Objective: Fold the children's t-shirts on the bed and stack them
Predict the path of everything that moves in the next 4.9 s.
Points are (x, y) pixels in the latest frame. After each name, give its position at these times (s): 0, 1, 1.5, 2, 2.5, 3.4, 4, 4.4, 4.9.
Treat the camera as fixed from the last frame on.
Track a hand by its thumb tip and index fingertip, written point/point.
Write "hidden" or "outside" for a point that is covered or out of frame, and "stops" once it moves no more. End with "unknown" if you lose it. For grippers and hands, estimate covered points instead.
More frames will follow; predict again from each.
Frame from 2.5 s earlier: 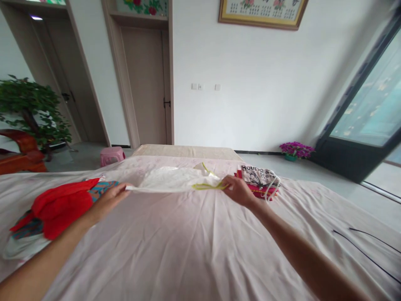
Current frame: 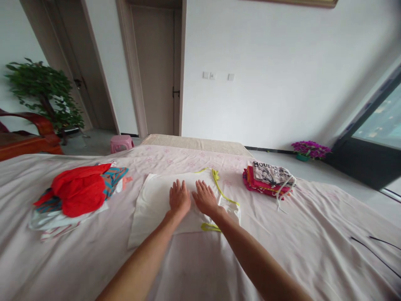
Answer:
white printed shirt with yellow-green trim: (180, 205) (185, 206) (183, 203) (185, 205) (184, 205) (182, 204) (183, 205) (179, 197) (179, 195)
left hand: (185, 192)/(181, 182) (182, 212)/(176, 199) (165, 214)/(160, 201) (180, 187)/(179, 178) (165, 182)/(162, 175) (151, 202)/(149, 189) (135, 243)/(139, 242) (139, 208)/(139, 211) (140, 205)/(139, 205)
right hand: (195, 192)/(198, 182) (196, 210)/(199, 196) (223, 210)/(224, 197) (223, 210)/(224, 197) (217, 193)/(217, 187) (231, 198)/(230, 188) (242, 228)/(235, 228) (223, 187)/(221, 188) (216, 176)/(216, 177)

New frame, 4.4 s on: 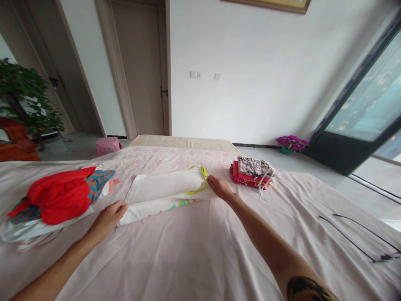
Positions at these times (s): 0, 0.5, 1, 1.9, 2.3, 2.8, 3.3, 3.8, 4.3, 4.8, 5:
white printed shirt with yellow-green trim: (168, 194) (168, 192) (166, 193) (168, 206) (167, 206) (170, 206) (168, 208) (167, 209) (169, 213) (168, 213) (173, 212)
left hand: (127, 207)/(128, 211) (129, 205)/(127, 205) (124, 220)/(132, 218) (196, 234)/(207, 224) (202, 248)/(208, 231) (145, 217)/(153, 207) (142, 182)/(144, 177) (132, 195)/(133, 193) (121, 211)/(126, 206) (131, 204)/(139, 204) (164, 205)/(167, 197)
right hand: (210, 181)/(208, 182) (204, 172)/(204, 173) (208, 197)/(206, 198) (216, 198)/(217, 199) (217, 193)/(215, 193) (203, 186)/(202, 189) (206, 176)/(204, 174) (215, 191)/(210, 190) (222, 202)/(215, 201) (218, 196)/(209, 193) (193, 202)/(190, 189)

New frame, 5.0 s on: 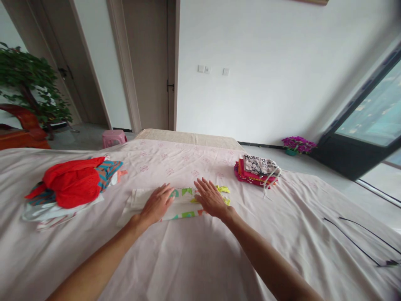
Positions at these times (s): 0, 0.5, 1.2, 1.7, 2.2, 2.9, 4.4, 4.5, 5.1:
white printed shirt with yellow-green trim: (179, 205) (174, 205) (178, 205) (173, 205) (175, 205) (202, 203) (203, 202) (203, 203) (222, 199)
left hand: (171, 197)/(173, 190) (147, 203)/(147, 191) (148, 201)/(149, 192) (136, 202)/(124, 204) (143, 197)/(141, 198) unknown
right hand: (198, 196)/(196, 184) (204, 203)/(202, 190) (228, 190)/(222, 185) (198, 206)/(195, 193) (199, 206)/(197, 193) (229, 188)/(224, 182) (212, 197)/(212, 185) (208, 200)/(208, 187) (239, 182)/(229, 179)

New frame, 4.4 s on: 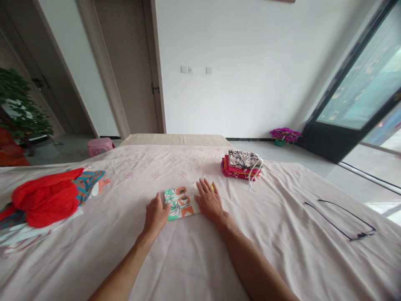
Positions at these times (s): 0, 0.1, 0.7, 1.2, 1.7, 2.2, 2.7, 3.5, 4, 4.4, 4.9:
white printed shirt with yellow-green trim: (188, 201) (187, 202) (204, 196) (202, 194) (205, 199) (181, 196) (182, 196) (175, 198) (171, 194) (196, 164) (208, 165)
right hand: (195, 196)/(196, 183) (191, 199)/(191, 186) (220, 177)/(212, 175) (209, 187)/(206, 181) (220, 183)/(216, 181) (213, 185)/(210, 180) (186, 201)/(185, 188) (186, 215)/(175, 201) (176, 198)/(170, 191) (203, 164)/(200, 161) (213, 171)/(209, 164)

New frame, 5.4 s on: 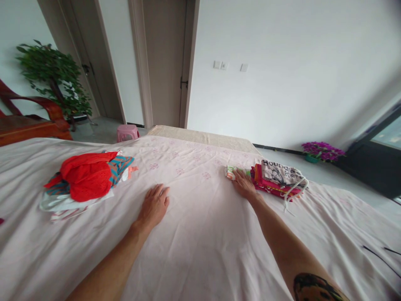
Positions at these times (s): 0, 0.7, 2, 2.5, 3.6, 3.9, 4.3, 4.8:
red t-shirt with front tie: (86, 175) (86, 175) (91, 168) (166, 202) (190, 175) (192, 173) (186, 186) (183, 190)
left hand: (167, 197)/(169, 189) (166, 198)/(169, 190) (111, 152)/(108, 152) (162, 186)/(163, 183) (143, 147)/(145, 145) (130, 132)/(140, 126) (156, 166)/(156, 157) (157, 196)/(160, 181)
right hand: (236, 181)/(234, 172) (200, 211)/(200, 197) (210, 211)/(201, 201) (214, 203)/(208, 196) (253, 164)/(251, 167) (268, 140)/(263, 143) (230, 147)/(230, 143) (218, 222)/(206, 220)

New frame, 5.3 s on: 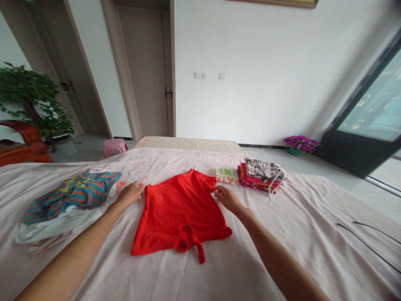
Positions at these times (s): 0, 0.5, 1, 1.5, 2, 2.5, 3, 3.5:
red t-shirt with front tie: (180, 212) (180, 209) (182, 211) (179, 211) (178, 200) stops
right hand: (217, 194)/(213, 193) (218, 195)/(214, 191) (214, 184)/(214, 190) (200, 173)/(201, 173) (204, 171)/(203, 164) (199, 191)/(201, 182) (206, 207)/(208, 194) (207, 207)/(209, 194)

